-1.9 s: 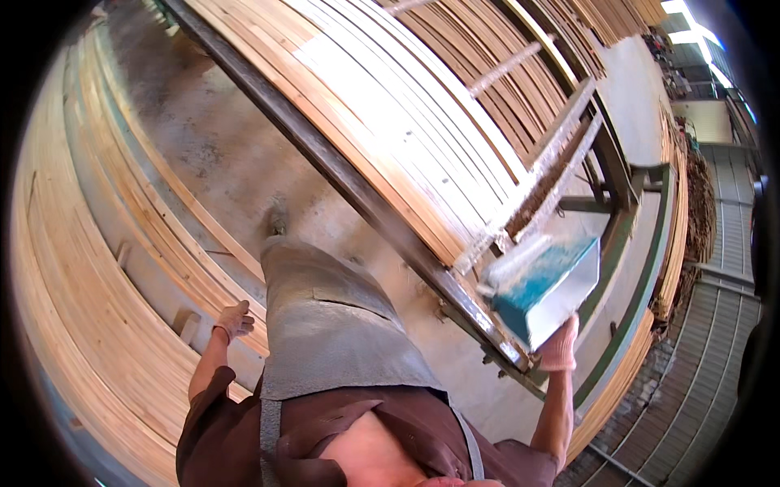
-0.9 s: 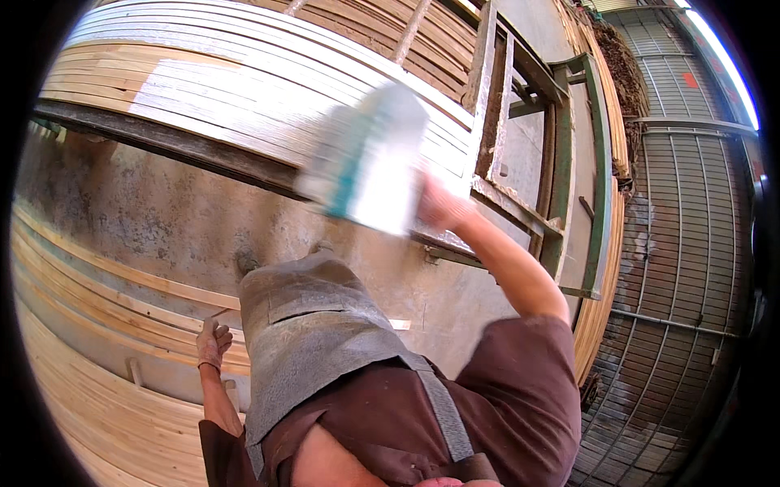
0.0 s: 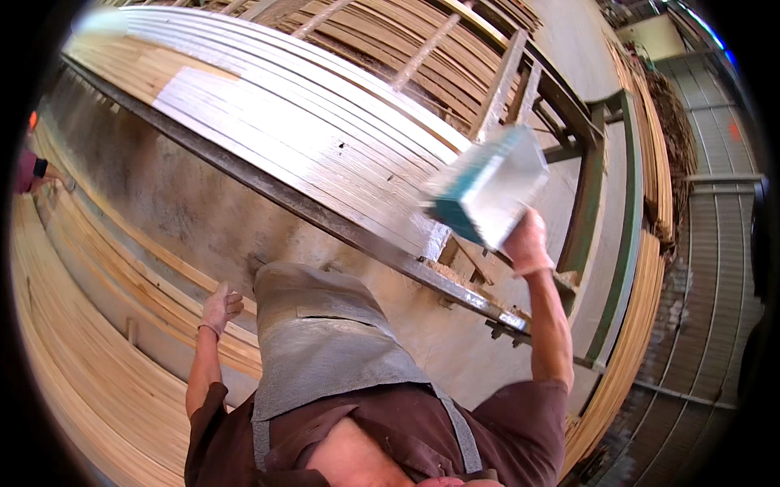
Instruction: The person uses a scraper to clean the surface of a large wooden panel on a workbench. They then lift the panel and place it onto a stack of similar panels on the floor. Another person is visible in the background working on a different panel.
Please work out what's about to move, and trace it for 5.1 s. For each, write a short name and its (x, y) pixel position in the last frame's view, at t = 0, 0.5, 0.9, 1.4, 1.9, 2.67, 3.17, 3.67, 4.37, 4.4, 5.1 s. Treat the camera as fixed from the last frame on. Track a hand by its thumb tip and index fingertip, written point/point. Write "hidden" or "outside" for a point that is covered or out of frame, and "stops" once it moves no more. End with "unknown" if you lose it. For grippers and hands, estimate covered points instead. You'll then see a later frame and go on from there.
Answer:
teal glue roller hopper: (485, 189) (463, 149) (309, 91) (128, 20) hidden hidden hidden hidden hidden hidden hidden
left hand: (226, 287)/(236, 295) (207, 285)/(216, 294) (170, 308)/(178, 314) (96, 156)/(101, 155) (67, 140)/(72, 146) unknown
right hand: (493, 217)/(493, 212) (463, 181)/(456, 171) (316, 116)/(317, 109) (129, 27)/(135, 25) unknown

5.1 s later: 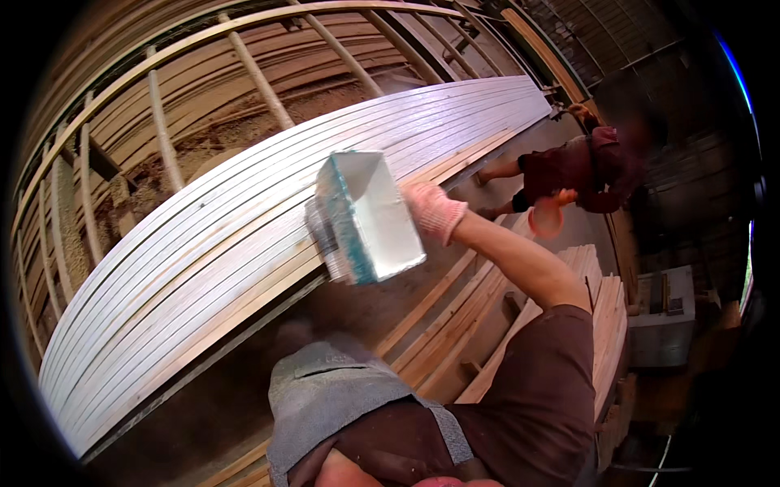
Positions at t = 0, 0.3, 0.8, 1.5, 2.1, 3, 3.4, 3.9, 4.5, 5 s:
teal glue roller hopper: (366, 217) (405, 206) (471, 155) (401, 213) (133, 401) (256, 210) (108, 306) (238, 230) (72, 353) (160, 267)
left hand: (261, 430)/(270, 432) (248, 379)/(256, 382) (329, 343)/(333, 349) (327, 382)/(335, 383) (305, 415)/(316, 415) (307, 403)/(318, 401) (278, 428)/(284, 425) (281, 434)/(289, 431) (229, 473)/(238, 468) (253, 471)/(263, 469)
right hand: (399, 217)/(394, 205) (427, 211)/(424, 202) (491, 163)/(488, 160) (415, 223)/(412, 216) (159, 388)/(159, 375) (279, 222)/(281, 216) (131, 308)/(133, 294) (260, 245)/(253, 238) (90, 355)/(90, 343) (174, 286)/(172, 275)

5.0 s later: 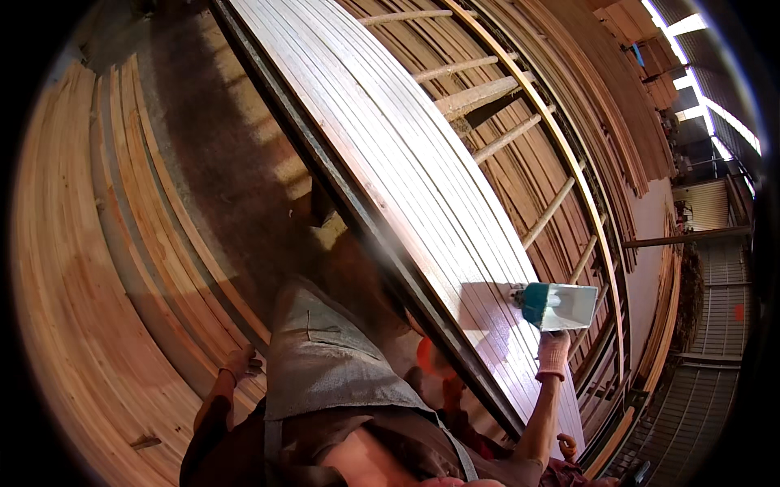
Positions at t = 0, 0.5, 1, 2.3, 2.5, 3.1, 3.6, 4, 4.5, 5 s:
teal glue roller hopper: (557, 307) (463, 117) (478, 202) outside outside outside outside outside outside outside
left hand: (252, 345)/(256, 357) (220, 272)/(226, 281) (219, 286)/(223, 300) (136, 110)/(138, 123) (137, 64)/(140, 72) (148, 11)/(149, 16) (138, 38)/(140, 46) (147, 14)/(144, 16) (166, 13)/(164, 22) (151, 21)/(148, 28)
right hand: (542, 321)/(545, 314) (461, 147)/(467, 149) (477, 235)/(477, 223) outside outside outside outside outside outside outside

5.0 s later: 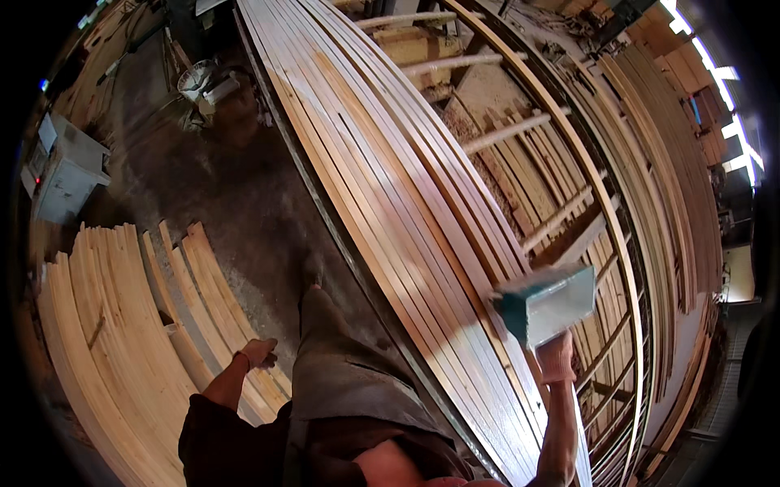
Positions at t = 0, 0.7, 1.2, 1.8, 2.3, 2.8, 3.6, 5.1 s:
teal glue roller hopper: (545, 304) (322, 5) (405, 147) (479, 305) (319, 50) (293, 61) (533, 478) outside
left hand: (275, 341)/(275, 350) (227, 318)/(231, 327) (254, 285)/(261, 295) (264, 295)/(266, 307) (226, 241)/(234, 253) (223, 271)/(227, 282) (259, 290)/(252, 299) (196, 185)/(199, 192)
right hand: (538, 332)/(539, 322) (319, 28)/(327, 28) (409, 186)/(411, 178) (484, 337)/(484, 325) (327, 65)/(338, 69) (298, 102)/(312, 106) outside/(516, 485) outside

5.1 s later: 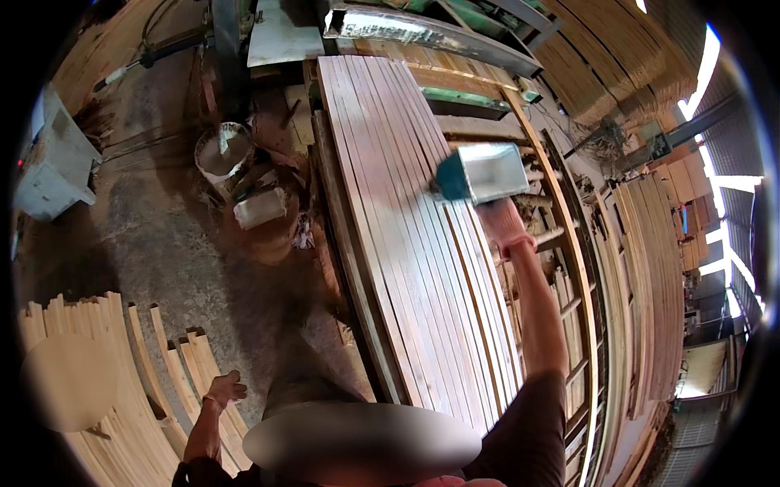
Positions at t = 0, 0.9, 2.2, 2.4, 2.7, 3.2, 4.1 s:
teal glue roller hopper: (481, 173) (461, 306) outside outside outside outside outside
left hand: (236, 378)/(240, 384) (251, 378)/(251, 384) outside outside outside outside outside
right hand: (473, 204)/(475, 200) (456, 344)/(461, 339) outside outside outside outside outside

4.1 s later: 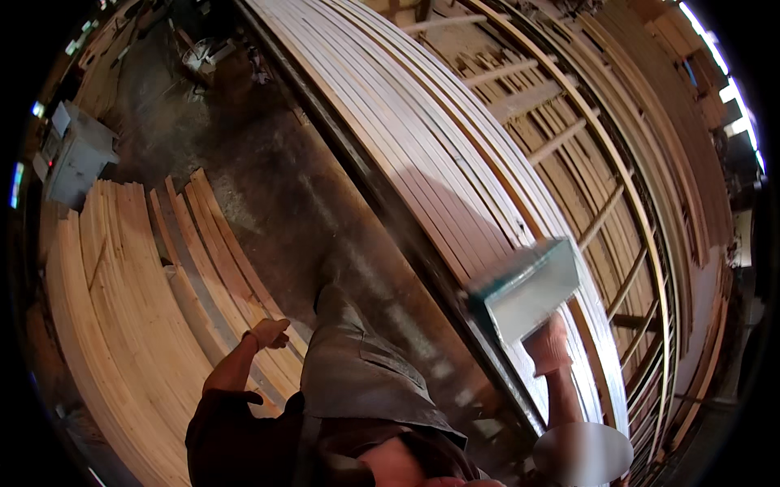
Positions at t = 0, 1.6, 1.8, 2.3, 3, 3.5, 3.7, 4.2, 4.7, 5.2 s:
teal glue roller hopper: (524, 292) outside outside (466, 272) (373, 25) outside outside (386, 89) (419, 108) outside
left hand: (289, 321)/(286, 331) (183, 169)/(189, 177) (188, 174)/(182, 178) (220, 134)/(217, 143) (205, 155)/(205, 165) (184, 134)/(176, 139) (189, 133)/(180, 137) (218, 124)/(210, 127) (206, 130)/(196, 132) (198, 119)/(190, 125)
right hand: (523, 321)/(525, 312) outside (260, 10)/(269, 12) (452, 287)/(462, 288) (370, 36)/(375, 35) outside (296, 3)/(297, 4) (378, 97)/(389, 97) (395, 125)/(406, 124) (296, 10)/(300, 8)

